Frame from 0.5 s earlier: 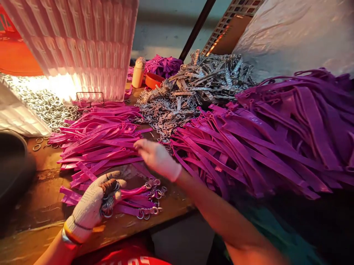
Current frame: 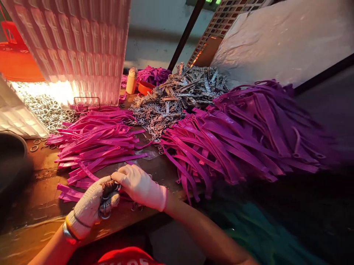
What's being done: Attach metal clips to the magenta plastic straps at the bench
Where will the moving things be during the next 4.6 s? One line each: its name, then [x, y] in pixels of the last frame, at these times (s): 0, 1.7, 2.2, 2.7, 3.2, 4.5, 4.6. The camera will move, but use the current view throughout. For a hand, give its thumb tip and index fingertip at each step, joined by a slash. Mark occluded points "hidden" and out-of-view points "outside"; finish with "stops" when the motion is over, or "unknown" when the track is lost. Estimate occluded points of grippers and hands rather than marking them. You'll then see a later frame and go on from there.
bunch of metal rings: [106, 207] hidden hidden hidden hidden [96, 183] [108, 183]
magenta plastic strap: hidden hidden [92, 170] [98, 168] [116, 161] hidden hidden
left hand: [120, 185]/[119, 184] [111, 147]/[112, 148] [119, 177]/[119, 177] [124, 182]/[119, 186] [125, 183]/[126, 184] [105, 164]/[113, 167] [114, 165]/[123, 166]
right hand: [121, 183]/[114, 178] [127, 176]/[120, 171] [129, 176]/[122, 171] [126, 179]/[124, 178] [129, 179]/[126, 178] [151, 137]/[151, 137] [149, 133]/[150, 133]

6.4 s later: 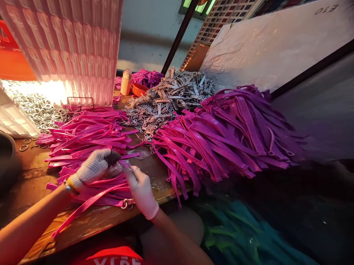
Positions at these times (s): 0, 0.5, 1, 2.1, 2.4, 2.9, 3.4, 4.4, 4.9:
bunch of metal rings: hidden hidden hidden hidden [94, 176] [91, 189] [100, 189] [93, 187] [87, 186]
magenta plastic strap: [123, 157] [122, 157] [95, 160] [102, 182] hidden hidden hidden hidden hidden
small metal clip: hidden hidden hidden hidden hidden hidden [105, 168] [109, 165] [111, 162]
right hand: [125, 169]/[123, 178] [126, 171]/[121, 165] [120, 179]/[118, 178] [127, 178]/[136, 176] [138, 131]/[139, 131] [132, 136]/[130, 135] [103, 174]/[100, 164] [105, 168]/[104, 159] [109, 161]/[109, 159]

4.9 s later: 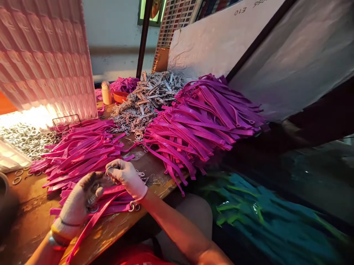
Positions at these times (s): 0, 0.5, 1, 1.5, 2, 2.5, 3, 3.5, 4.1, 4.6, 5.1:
bunch of metal rings: [92, 202] hidden hidden hidden hidden hidden hidden hidden [96, 195] [97, 192] [96, 192]
magenta plastic strap: hidden hidden hidden [112, 165] [77, 192] [83, 191] [87, 186] [97, 185] hidden hidden hidden
left hand: [100, 179]/[102, 175] [103, 181]/[101, 190] unknown
right hand: [107, 171]/[107, 169] [104, 179]/[101, 177] [105, 179]/[109, 183] [106, 196]/[109, 193] [120, 193]/[114, 189] [118, 198]/[114, 197] [116, 206]/[115, 193] [122, 205]/[128, 197] [137, 142]/[136, 143] [106, 193]/[99, 189] [101, 178]/[101, 176]

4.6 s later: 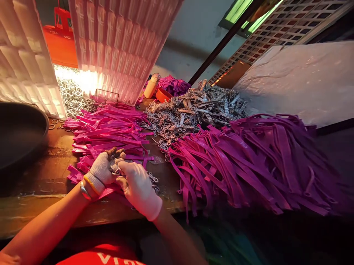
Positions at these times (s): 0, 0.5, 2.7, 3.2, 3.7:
magenta plastic strap: hidden hidden [95, 165] [86, 150] [107, 174]
small metal clip: hidden [121, 162] [97, 164] [100, 180] [105, 202]
left hand: [125, 154]/[123, 154] [118, 154]/[122, 156] [93, 184]/[101, 177] [91, 162]/[90, 164] [105, 165]/[102, 166]
right hand: [123, 174]/[118, 167] [123, 159]/[124, 157] [98, 164]/[102, 164] [104, 173]/[107, 178] [106, 203]/[112, 221]

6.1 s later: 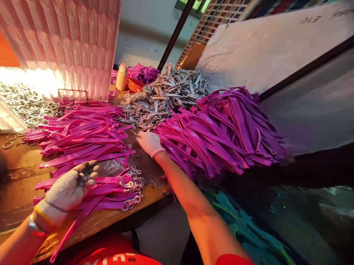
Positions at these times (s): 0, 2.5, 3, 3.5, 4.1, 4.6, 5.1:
magenta plastic strap: hidden hidden [123, 215] [114, 213] [121, 218] hidden hidden

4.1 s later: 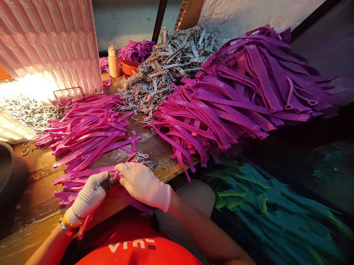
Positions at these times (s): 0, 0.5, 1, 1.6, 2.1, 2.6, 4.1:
small metal clip: hidden hidden hidden hidden [110, 163] hidden [131, 162]
left hand: [115, 181]/[120, 183] [117, 189]/[120, 191] [86, 167]/[89, 159] [101, 165]/[104, 168] [103, 175]/[109, 161] [108, 172]/[108, 159] unknown
right hand: [120, 179]/[119, 173] [125, 188]/[127, 185] [135, 141]/[139, 138] [135, 119]/[135, 119] [110, 168]/[104, 157] [110, 175]/[115, 178] [132, 154]/[124, 164]

